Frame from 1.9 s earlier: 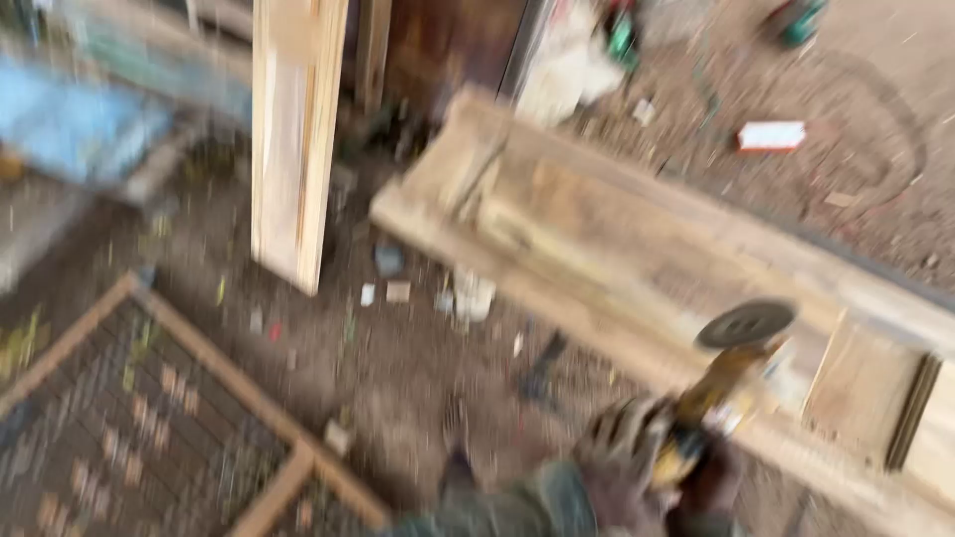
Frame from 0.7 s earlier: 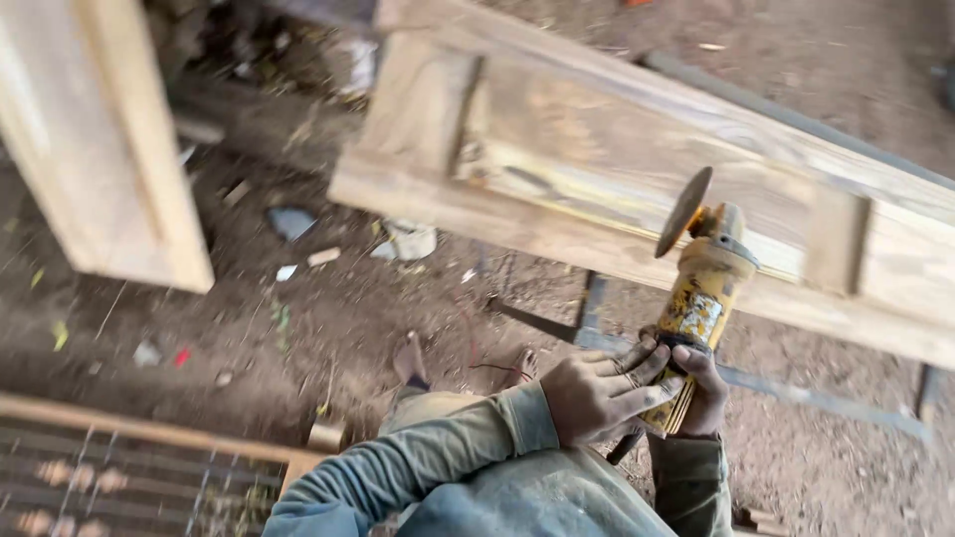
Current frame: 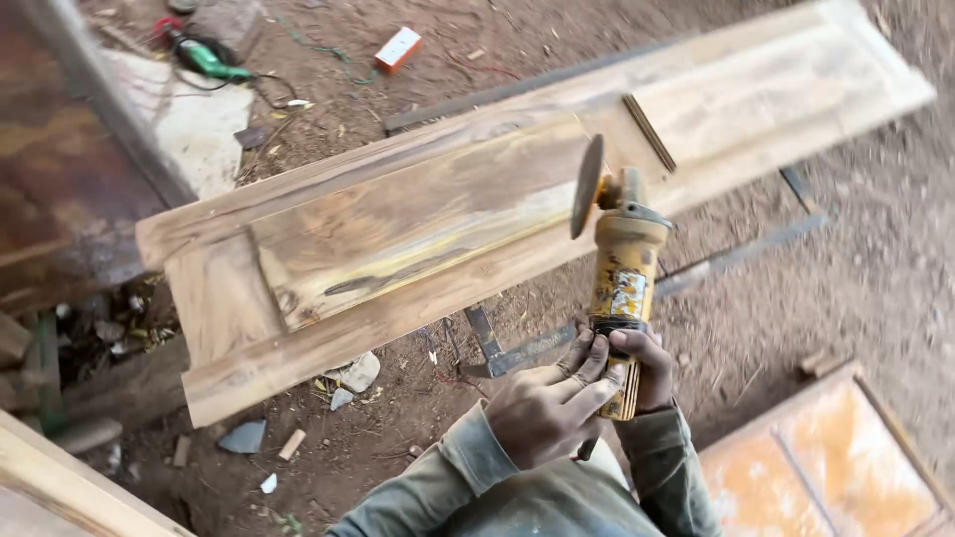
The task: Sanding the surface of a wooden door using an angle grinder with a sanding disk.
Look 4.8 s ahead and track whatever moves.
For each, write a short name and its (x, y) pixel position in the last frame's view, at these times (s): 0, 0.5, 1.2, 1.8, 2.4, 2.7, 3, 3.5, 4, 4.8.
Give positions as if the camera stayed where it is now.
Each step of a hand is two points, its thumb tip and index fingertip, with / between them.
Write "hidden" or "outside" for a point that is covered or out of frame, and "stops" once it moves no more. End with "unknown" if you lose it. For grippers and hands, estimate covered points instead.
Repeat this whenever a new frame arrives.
yellow angle grinder with sanding disk: (624, 273) (636, 279) (624, 277) (620, 275) (599, 270) (594, 263) (587, 265) (530, 283) (328, 398) (454, 399)
left hand: (598, 425)/(609, 385) (608, 404)/(626, 374) (604, 411)/(615, 370) (602, 416)/(608, 373) (595, 396)/(588, 357) (599, 394)/(592, 348) (585, 410)/(582, 364) (557, 417)/(537, 364) (375, 401)/(376, 396) (481, 402)/(484, 404)
right hand: (623, 337)/(595, 316) (625, 345)/(605, 317) (617, 337)/(598, 314) (614, 331)/(592, 308) (593, 324)/(574, 307) (595, 316)/(574, 300) (585, 323)/(577, 290) (535, 332)/(529, 312) (336, 465)/(343, 392) (468, 464)/(482, 413)

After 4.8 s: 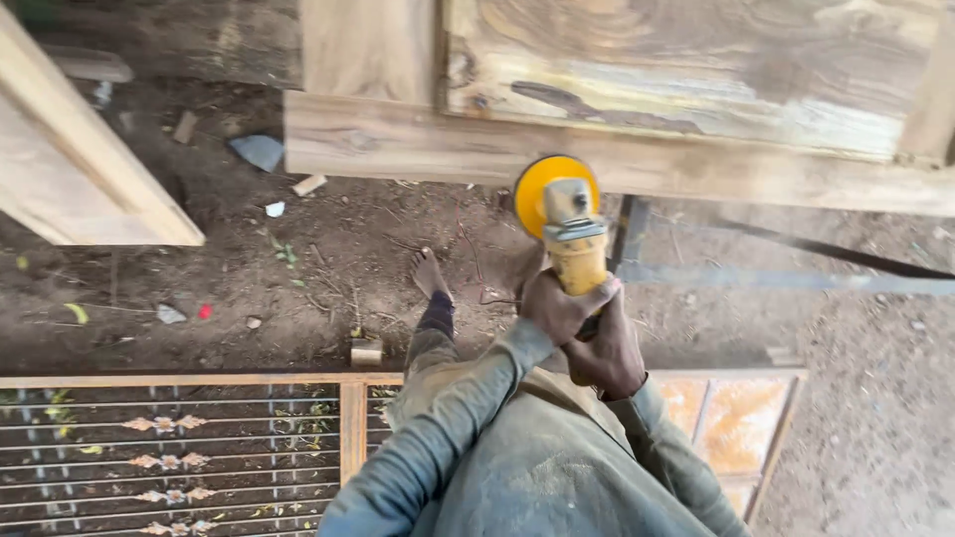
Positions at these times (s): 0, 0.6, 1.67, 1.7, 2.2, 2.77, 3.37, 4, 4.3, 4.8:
yellow angle grinder with sanding disk: (576, 254) (511, 228) (739, 296) (745, 297) (557, 255) (746, 281) (598, 240) (444, 211) (492, 218) (572, 240)
left hand: (612, 287)/(604, 279) (543, 270)/(540, 256) (763, 333)/(741, 322) (770, 334)/(747, 325) (594, 295)/(584, 281) (777, 320)/(752, 310) (640, 274)/(626, 261) (485, 227)/(481, 223) (532, 238)/(523, 234) (607, 264)/(598, 259)
right hand: (556, 328)/(594, 284) (505, 312)/(528, 271) (698, 353)/(732, 332) (705, 352)/(737, 335) (562, 334)/(589, 287) (703, 345)/(744, 321) (593, 325)/(624, 277) (463, 299)/(490, 224) (503, 302)/(537, 236) (578, 321)/(611, 264)

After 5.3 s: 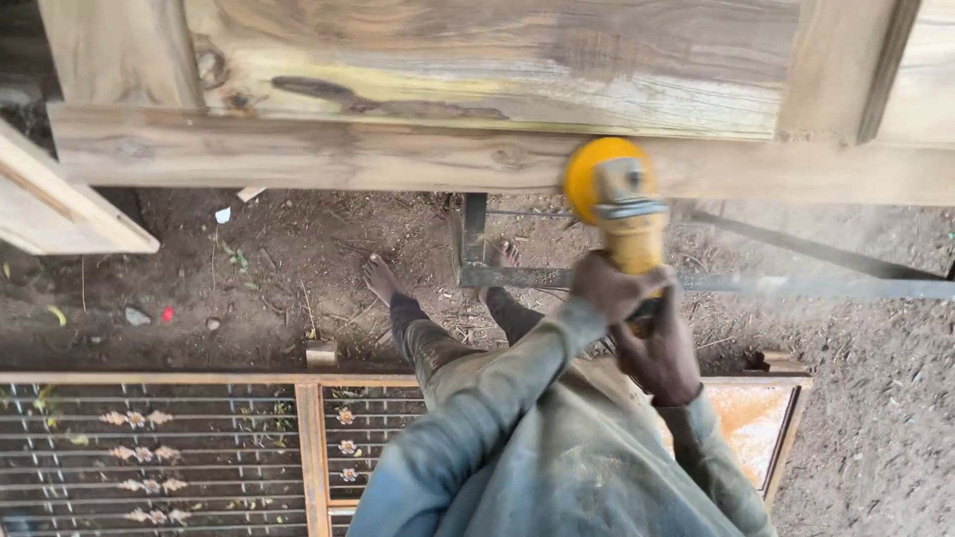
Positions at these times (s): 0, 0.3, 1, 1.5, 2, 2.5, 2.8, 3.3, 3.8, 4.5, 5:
yellow angle grinder with sanding disk: (634, 236) (684, 232) (261, 233) (451, 231) (646, 243) (333, 230) (246, 220) (404, 233) (531, 240) (707, 271) (351, 230)
left hand: (666, 273)/(656, 266) (705, 283)/(674, 280) (303, 248)/(305, 243) (484, 266)/(482, 259) (670, 284)/(650, 277) (371, 251)/(372, 241) (292, 233)/(298, 230) (446, 249)/(444, 248) (572, 263)/(562, 266) (733, 314)/(701, 312) (395, 257)/(394, 251)
right hand: (609, 322)/(647, 288) (648, 309)/(690, 287) (292, 302)/(299, 266) (463, 310)/(472, 274) (634, 316)/(618, 302) (376, 298)/(375, 282) (289, 291)/(291, 260) (435, 302)/(431, 274) (559, 310)/(548, 284) (707, 334)/(688, 310) (385, 308)/(389, 268)

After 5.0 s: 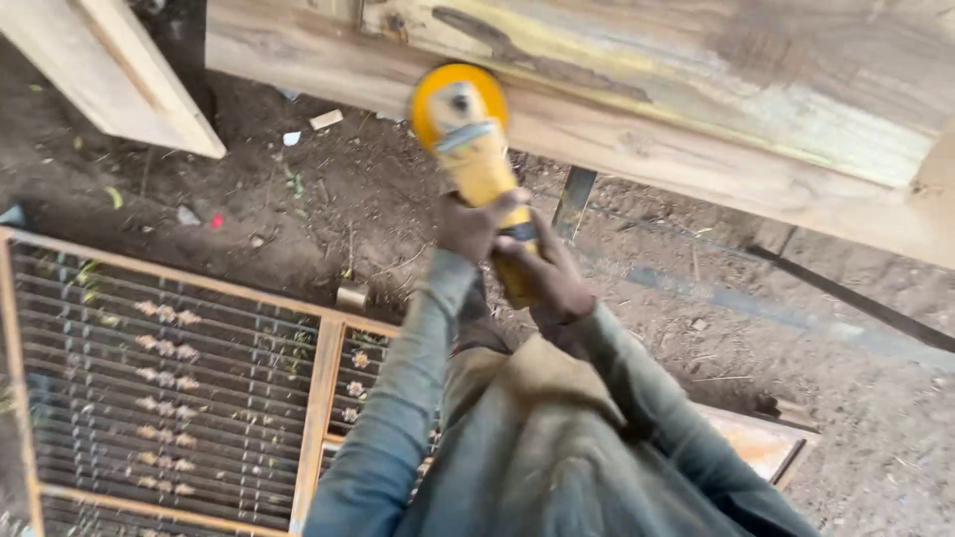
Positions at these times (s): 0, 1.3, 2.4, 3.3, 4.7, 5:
yellow angle grinder with sanding disk: (479, 169) outside (832, 267) outside outside outside
left hand: (518, 201)/(514, 197) outside (873, 304)/(846, 298) outside outside outside
right hand: (503, 248)/(507, 213) (947, 377)/(926, 349) (853, 340)/(831, 305) outside outside/(948, 290) outside/(953, 291)

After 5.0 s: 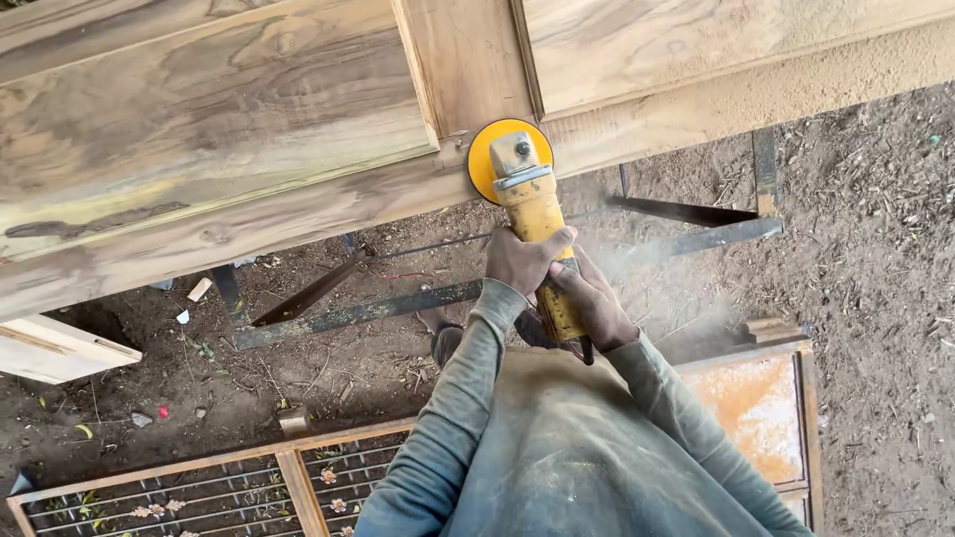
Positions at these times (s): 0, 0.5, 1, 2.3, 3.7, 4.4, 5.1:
yellow angle grinder with sanding disk: (534, 212) (563, 214) (531, 201) (485, 218) (493, 234) (753, 200) (746, 207)
left hand: (569, 233)/(558, 231) (595, 239)/(583, 241) (563, 220)/(557, 219) (519, 233)/(515, 232) (527, 249)/(522, 242) (796, 224)/(775, 214) (790, 235)/(773, 220)
right hand: (557, 267)/(542, 250) (580, 270)/(572, 240) (553, 249)/(542, 238) (507, 268)/(498, 248) (518, 281)/(514, 266) (762, 274)/(745, 258) (760, 262)/(740, 243)

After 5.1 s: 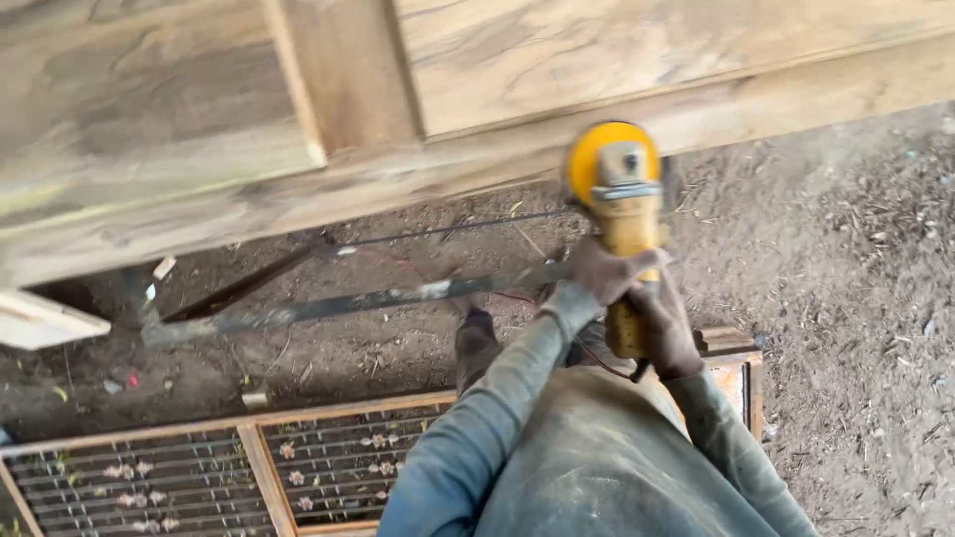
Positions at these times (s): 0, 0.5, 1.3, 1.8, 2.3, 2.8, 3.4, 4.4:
yellow angle grinder with sanding disk: (628, 225) (485, 233) (698, 194) (540, 189) (358, 198) (498, 189) (737, 156) (693, 175)
left hand: (662, 256)/(656, 238) (520, 247)/(515, 242) (732, 214)/(688, 171) (564, 196)/(551, 187) (392, 206)/(396, 207) (534, 208)/(531, 211) (770, 188)/(750, 188) (727, 207)/(707, 198)
right hand: (637, 282)/(629, 260) (510, 285)/(508, 264) (709, 255)/(691, 251) (508, 130)/(497, 111) (385, 242)/(393, 242) (521, 240)/(519, 225) (748, 220)/(728, 200) (703, 249)/(689, 235)

